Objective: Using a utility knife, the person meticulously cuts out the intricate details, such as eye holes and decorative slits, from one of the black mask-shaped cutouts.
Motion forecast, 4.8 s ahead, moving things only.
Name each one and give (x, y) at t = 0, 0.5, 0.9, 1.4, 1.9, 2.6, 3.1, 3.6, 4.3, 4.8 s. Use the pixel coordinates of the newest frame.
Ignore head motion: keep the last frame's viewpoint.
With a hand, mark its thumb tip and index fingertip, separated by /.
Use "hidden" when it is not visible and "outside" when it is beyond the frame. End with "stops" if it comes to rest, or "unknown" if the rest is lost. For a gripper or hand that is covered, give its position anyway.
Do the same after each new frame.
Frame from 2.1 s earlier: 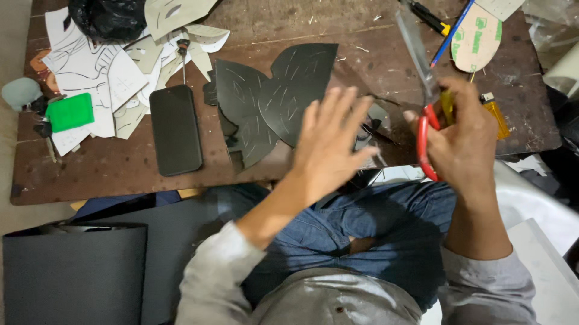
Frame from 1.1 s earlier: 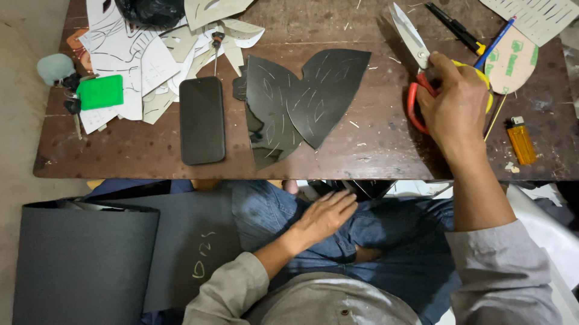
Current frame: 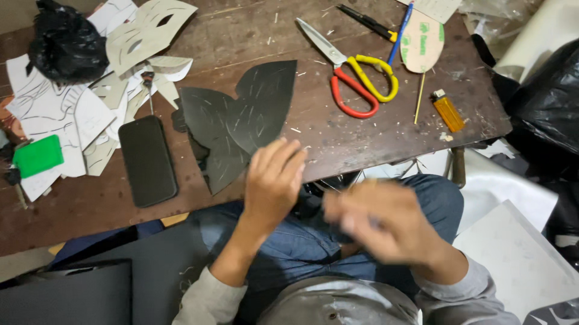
black and yellow utility knife: (368, 23) (368, 23) (360, 23) (364, 23) (365, 86) (288, 139) (330, 154) (358, 144) (330, 156) (331, 154)
glossy black mask-shaped cutout: (262, 104) (262, 104) (262, 104) (262, 104) (267, 102) (208, 107) (247, 106) (292, 129) (293, 125) (291, 119)
left hand: (301, 164)/(305, 152) (300, 163)/(292, 143) (291, 160)/(286, 141) (257, 136)/(221, 105) (278, 145)/(242, 96) (200, 128)/(174, 121) (230, 127)/(210, 115) (261, 133)/(259, 121) (300, 173)/(283, 139) (302, 172)/(281, 137)
right hand: (337, 218)/(330, 206) (382, 310)/(366, 299) (363, 35)/(365, 16) (370, 31)/(367, 20) (370, 77)/(355, 64) (288, 158)/(272, 143) (328, 156)/(324, 127) (345, 129)/(333, 116) (314, 149)/(312, 134) (316, 147)/(315, 135)

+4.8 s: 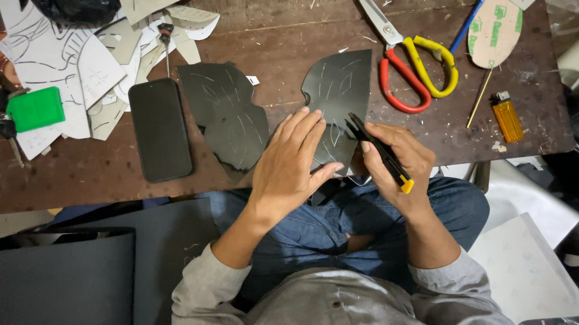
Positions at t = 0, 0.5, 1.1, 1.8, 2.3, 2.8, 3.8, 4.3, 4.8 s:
black and yellow utility knife: (381, 153) (388, 150) (531, 29) (499, 27) (551, 8) outside (397, 124) (399, 162) (385, 172)
glossy black mask-shaped cutout: (337, 107) (337, 107) (337, 107) (337, 107) (337, 107) (337, 107) (306, 105) (330, 110) (328, 105)
beige insole board with green print: (495, 32) (495, 32) (495, 32) (482, 25) (491, 24) (526, 49) (340, 42) stops
blue pencil: (466, 26) (466, 26) (466, 26) (439, 16) (414, 25) stops
thin golden stick: (479, 98) (479, 98) (479, 98) (477, 103) (469, 103) (443, 121) stops
cream template card with rows of slits: (523, 4) (523, 4) (523, 4) outside outside (485, 21) stops
left hand: (341, 166)/(324, 123) (347, 176)/(331, 124) (349, 172)/(329, 125) (350, 174)/(330, 127) (351, 174)/(329, 131) (351, 172)/(329, 127) (285, 143)/(296, 128) (305, 152)/(315, 140) (323, 156)/(332, 141)
right hand: (364, 142)/(366, 127) (368, 139)/(366, 121) (488, 31)/(534, 17) (453, 39)/(519, 12) (496, 23)/outside (553, 54)/outside (377, 115)/(387, 97) (386, 144)/(386, 125) (377, 155)/(380, 135)

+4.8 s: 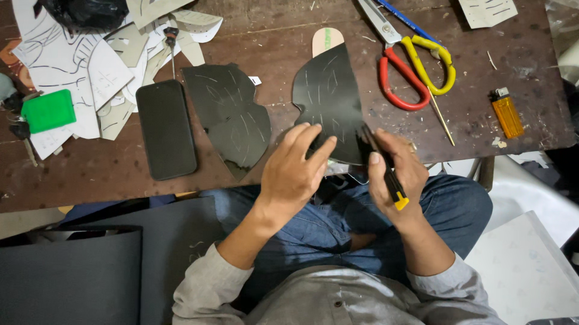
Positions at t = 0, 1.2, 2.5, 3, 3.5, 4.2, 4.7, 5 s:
black and yellow utility knife: (385, 168) (383, 175) (369, 163) stops
left hand: (324, 154)/(333, 139) (345, 172)/(331, 150) stops
right hand: (377, 151)/(379, 132) (367, 162)/(370, 147) (352, 153)/(355, 135) (348, 151)/(352, 133) stops

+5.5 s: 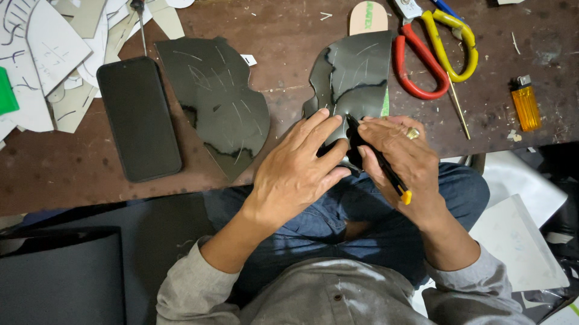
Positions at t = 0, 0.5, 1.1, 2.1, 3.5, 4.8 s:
black and yellow utility knife: (379, 160) (379, 161) (380, 162) (384, 168) (402, 155) (406, 148)
glossy black mask-shaped cutout: (349, 93) (349, 93) (349, 93) (349, 93) (341, 91) (336, 87)
beige insole board with green print: (368, 17) (368, 17) (368, 17) (368, 17) (333, 21) (316, 21)
left hand: (350, 170)/(345, 144) (349, 168)/(345, 143) (349, 168)/(343, 141) (350, 167)/(343, 141) (367, 164)/(353, 138) (370, 158)/(352, 132)
right hand: (355, 148)/(357, 131) (356, 149)/(357, 131) (357, 151)/(358, 133) (361, 157)/(359, 140) (373, 151)/(369, 138) (376, 144)/(370, 129)

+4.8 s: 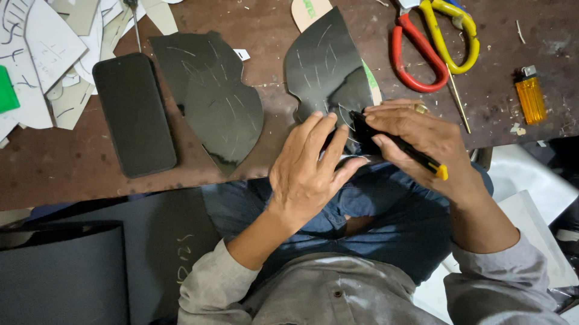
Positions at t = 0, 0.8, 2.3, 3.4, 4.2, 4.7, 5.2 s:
black and yellow utility knife: (399, 144) (395, 148) (378, 166) (379, 173) (378, 177) stops
right hand: (369, 140)/(362, 125) (366, 143)/(360, 128) (358, 152)/(358, 139) (357, 161)/(359, 147) (358, 162)/(359, 149) stops

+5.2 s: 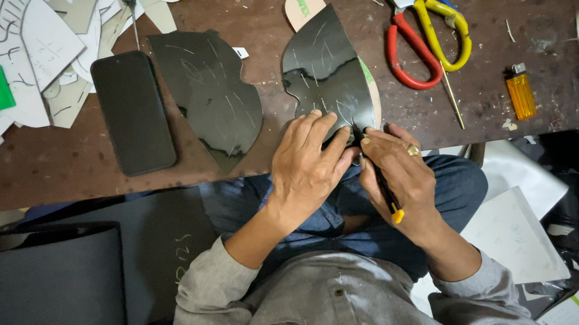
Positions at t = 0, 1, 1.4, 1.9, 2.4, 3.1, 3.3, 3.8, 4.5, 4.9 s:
black and yellow utility knife: (378, 174) (370, 143) (369, 143) (368, 144) (366, 145) (365, 147) (365, 147) (368, 148) (371, 150) (376, 151)
right hand: (358, 159)/(359, 148) (352, 130)/(349, 114) (348, 130)/(347, 114) (346, 131)/(345, 115) (344, 132)/(344, 116) (345, 135)/(344, 120) (344, 135)/(344, 120) (347, 138)/(347, 123) (350, 141)/(347, 126) (354, 145)/(350, 129)

